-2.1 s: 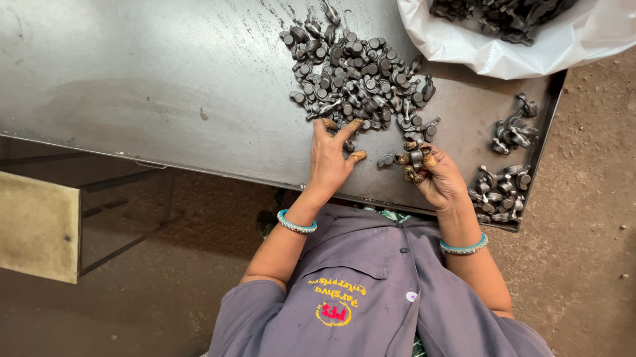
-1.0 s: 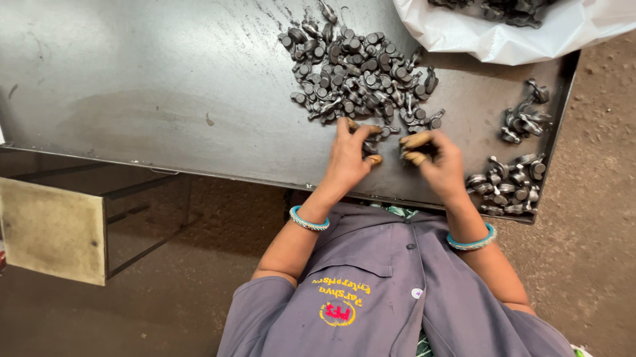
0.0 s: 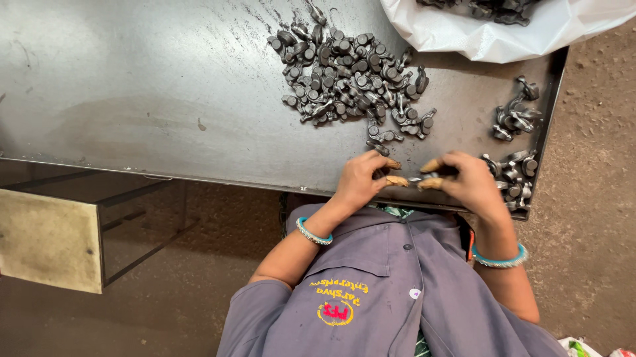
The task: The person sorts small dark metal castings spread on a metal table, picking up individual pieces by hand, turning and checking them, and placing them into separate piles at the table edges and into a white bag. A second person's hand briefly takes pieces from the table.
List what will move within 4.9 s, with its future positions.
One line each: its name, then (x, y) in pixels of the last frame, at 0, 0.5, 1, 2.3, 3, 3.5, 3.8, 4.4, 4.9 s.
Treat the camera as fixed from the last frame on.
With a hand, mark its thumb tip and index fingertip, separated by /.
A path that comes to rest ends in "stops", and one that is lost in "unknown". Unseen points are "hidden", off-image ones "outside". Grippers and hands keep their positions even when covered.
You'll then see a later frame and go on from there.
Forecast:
dark metal casting: (424, 178) (466, 181) hidden hidden hidden hidden hidden hidden hidden
dark metal casting: (379, 148) (380, 146) (404, 151) hidden hidden hidden hidden hidden hidden
dark metal casting: hidden hidden hidden (378, 150) (387, 155) (387, 156) (406, 124) hidden hidden
dark metal casting: hidden hidden hidden hidden hidden hidden (372, 136) (378, 152) (398, 149)
left hand: (394, 176)/(393, 163) (371, 156)/(362, 136) (385, 165)/(382, 146) (369, 144)/(369, 140) (372, 148)/(375, 132) (369, 147)/(365, 135) (323, 124)/(303, 89) (321, 139)/(313, 98) (351, 156)/(330, 118)
right hand: (423, 183)/(427, 167) (396, 150)/(385, 129) (409, 157)/(418, 137) (417, 151)/(422, 144) (393, 155)/(400, 143) (404, 153)/(402, 142) (391, 135)/(401, 114) (375, 171)/(382, 145) (394, 160)/(402, 143)

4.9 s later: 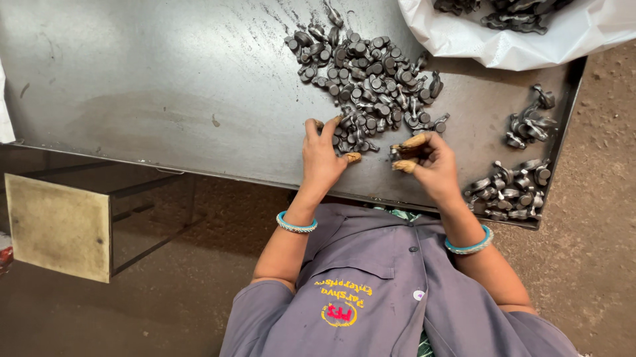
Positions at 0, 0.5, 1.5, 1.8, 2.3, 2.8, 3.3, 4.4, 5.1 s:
dark metal casting: (402, 152) (407, 165) (409, 176) (408, 172) hidden hidden hidden hidden hidden
dark metal casting: hidden hidden hidden hidden hidden hidden (398, 144) (399, 170) (400, 153)
left hand: (357, 157)/(338, 118) (361, 165)/(348, 133) (376, 166)/(364, 139) (387, 157)/(380, 130) (405, 173)/(401, 158) (400, 164)/(399, 159) (375, 143)/(381, 128) (391, 159)/(392, 157) (379, 152)/(374, 141)
right hand: (398, 162)/(407, 146) (414, 169)/(408, 156) (420, 178)/(410, 167) (411, 180)/(409, 169) (426, 164)/(425, 150) (421, 166)/(418, 161) (413, 141)/(417, 121) (409, 175)/(411, 167) (407, 161)/(410, 146)

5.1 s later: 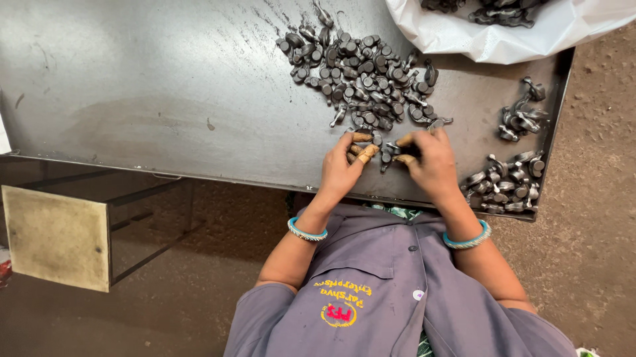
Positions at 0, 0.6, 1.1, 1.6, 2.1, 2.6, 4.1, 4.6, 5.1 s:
dark metal casting: (394, 150) (422, 155) hidden hidden hidden hidden hidden hidden hidden
dark metal casting: hidden hidden (423, 142) (424, 149) (415, 154) (525, 15) hidden hidden hidden
dark metal casting: hidden hidden hidden hidden hidden (439, 120) (451, 106) (436, 132) (429, 141)
left hand: (372, 149)/(366, 139) (372, 152)/(367, 133) (378, 161)/(371, 131) (404, 168)/(397, 145) (398, 158)/(399, 151) (383, 156)/(374, 137) (367, 143)/(345, 113) (373, 159)/(360, 130) (370, 158)/(361, 132)
right hand: (401, 158)/(404, 142) (433, 162)/(421, 151) (424, 150)/(420, 129) (441, 148)/(446, 135) (426, 154)/(420, 143) (459, 115)/(475, 99) (437, 119)/(442, 93) (438, 144)/(421, 134) (426, 147)/(435, 130)

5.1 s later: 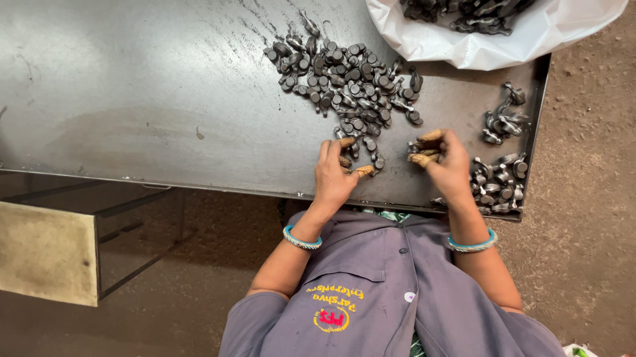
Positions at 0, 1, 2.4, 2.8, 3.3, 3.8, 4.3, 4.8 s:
dark metal casting: (411, 115) (417, 116) (445, 146) (413, 162) hidden hidden hidden hidden
dark metal casting: hidden hidden hidden hidden hidden (398, 145) (393, 154) (418, 145)
left hand: (358, 168)/(348, 141) (373, 173)/(363, 144) (385, 175)/(377, 155) (385, 175)/(378, 155) (383, 172)/(376, 153) (379, 175)/(371, 156) (364, 175)/(363, 160) (366, 178)/(365, 158)
right hand: (414, 155)/(423, 138) (409, 125)/(427, 108) (454, 155)/(440, 134) (421, 160)/(413, 147) (411, 87)/(389, 51) (406, 151)/(396, 111) (392, 168)/(398, 147) (431, 155)/(422, 135)

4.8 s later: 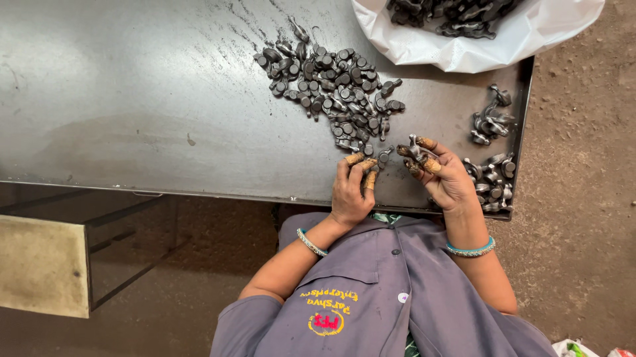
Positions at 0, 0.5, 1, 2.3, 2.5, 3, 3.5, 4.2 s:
dark metal casting: (415, 151) (425, 117) hidden hidden hidden hidden hidden hidden
dark metal casting: hidden hidden (386, 110) (387, 166) (382, 159) (386, 160) (387, 160) (395, 158)
left hand: (369, 180)/(368, 163) (374, 179)/(374, 164) (370, 182)/(371, 166) (376, 163)/(373, 159) (373, 163)/(371, 156) (375, 163)/(372, 157) (382, 167)/(376, 159) (380, 159)/(377, 157)
right hand: (427, 160)/(418, 141) (416, 130)/(422, 116) (400, 120)/(388, 100) (390, 170)/(392, 157) (390, 168)/(395, 153) (388, 169)/(394, 152) (393, 168)/(392, 155) (408, 162)/(400, 145)

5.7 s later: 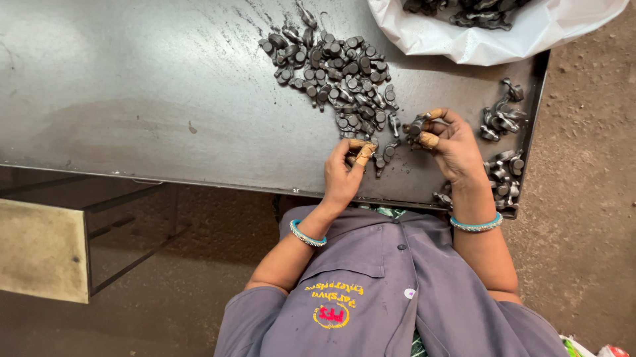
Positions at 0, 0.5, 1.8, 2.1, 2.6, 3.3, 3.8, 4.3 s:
dark metal casting: hidden hidden (397, 129) (401, 127) (412, 125) hidden hidden hidden
dark metal casting: (390, 152) (390, 152) (390, 152) (390, 152) (390, 152) (401, 151) (400, 169) hidden
left hand: (367, 152)/(365, 145) (360, 144)/(350, 134) (361, 152)/(351, 138) (368, 154)/(357, 137) (362, 154)/(354, 137) (387, 162)/(386, 149) (366, 158)/(368, 147) (360, 155)/(353, 135)
right hand: (422, 135)/(427, 116) (412, 139)/(413, 122) (419, 124)/(421, 114) (390, 137)/(405, 118) (420, 128)/(417, 107) (414, 153)/(409, 137) (407, 159)/(412, 152) (377, 161)/(387, 147)

